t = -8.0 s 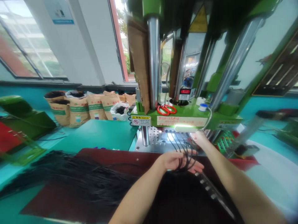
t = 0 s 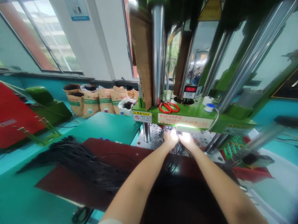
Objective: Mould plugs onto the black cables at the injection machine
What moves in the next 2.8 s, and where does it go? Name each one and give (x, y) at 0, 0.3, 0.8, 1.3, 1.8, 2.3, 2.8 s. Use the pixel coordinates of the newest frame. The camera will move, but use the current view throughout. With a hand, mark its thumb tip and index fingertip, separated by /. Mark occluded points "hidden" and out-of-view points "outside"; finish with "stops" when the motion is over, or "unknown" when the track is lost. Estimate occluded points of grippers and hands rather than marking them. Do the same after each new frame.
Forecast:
bunch of black cables: (175, 156) (175, 155) (177, 152) (180, 152) stops
left hand: (178, 134)/(175, 133) (179, 134)/(177, 135) (175, 147)/(176, 141) (123, 184)/(137, 167) (156, 178)/(160, 156) (169, 135)/(168, 131) (169, 134)/(168, 131)
right hand: (179, 134)/(179, 133) (181, 134)/(180, 134) (190, 138)/(186, 134) (202, 193)/(194, 176) (197, 160)/(192, 152) (189, 138)/(187, 135) (188, 136)/(187, 136)

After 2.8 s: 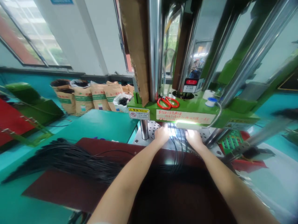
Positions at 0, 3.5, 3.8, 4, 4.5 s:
left hand: (167, 130)/(166, 127) (120, 215)/(112, 201) (124, 210)/(121, 200) stops

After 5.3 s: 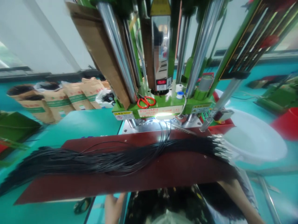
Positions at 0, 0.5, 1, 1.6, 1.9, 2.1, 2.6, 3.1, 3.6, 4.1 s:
bunch of black cables with metal tips: hidden hidden hidden (195, 135) (194, 133) (199, 141) (202, 165) (211, 163) (221, 170) (209, 163)
left hand: (124, 186)/(119, 183) (124, 187)/(118, 182) (186, 164)/(186, 152) (188, 139)/(187, 140) (189, 144)/(184, 149) (191, 153)/(186, 159) (194, 182)/(191, 187) (220, 169)/(215, 174) (223, 178)/(219, 182) (207, 188)/(209, 196)
right hand: (214, 174)/(215, 171) (215, 175)/(216, 172) (218, 177)/(217, 173) (223, 182)/(218, 170) (221, 199)/(213, 190) (212, 165)/(204, 144) (213, 155)/(205, 154) (212, 157)/(202, 146) (233, 146)/(223, 149) (224, 145)/(219, 149)

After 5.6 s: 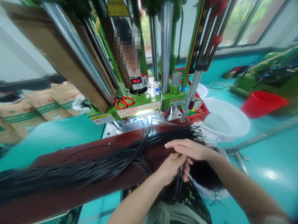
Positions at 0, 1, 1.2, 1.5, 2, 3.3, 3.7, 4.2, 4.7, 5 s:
bunch of black cables with metal tips: (181, 171) (164, 160) (167, 160) (171, 161) (170, 162) (168, 163) (166, 163) (166, 166) stops
metal plug jig bar: (165, 123) (166, 129) (170, 134) (174, 135) (174, 137) (172, 138) (171, 138) (172, 137) (170, 139) (169, 141)
left hand: (187, 152)/(191, 163) (170, 147)/(167, 150) (174, 148)/(170, 151) (182, 152)/(177, 155) (174, 146)/(173, 149) (174, 144)/(169, 150) (174, 144)/(168, 150) (156, 138)/(160, 144) (168, 140)/(165, 147) (165, 140)/(163, 147)
right hand: (175, 147)/(166, 146) (177, 136)/(175, 137) (179, 145)/(177, 143) (183, 143)/(179, 144) (182, 146)/(179, 142) (183, 148)/(179, 143) (182, 149)/(178, 143) (182, 148)/(179, 143) (181, 149)/(178, 145) (179, 152)/(175, 145)

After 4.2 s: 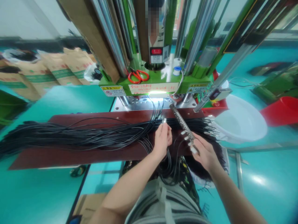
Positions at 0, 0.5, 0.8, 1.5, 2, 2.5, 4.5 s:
metal plug jig bar: (183, 126) (181, 127) (179, 128) (180, 129) (179, 130) (181, 128) hidden
left hand: (167, 122)/(169, 130) (179, 127)/(174, 133) (176, 127)/(172, 133) (173, 125)/(169, 134) (172, 125)/(169, 134) (123, 134)/(132, 152) (160, 134)/(164, 131)

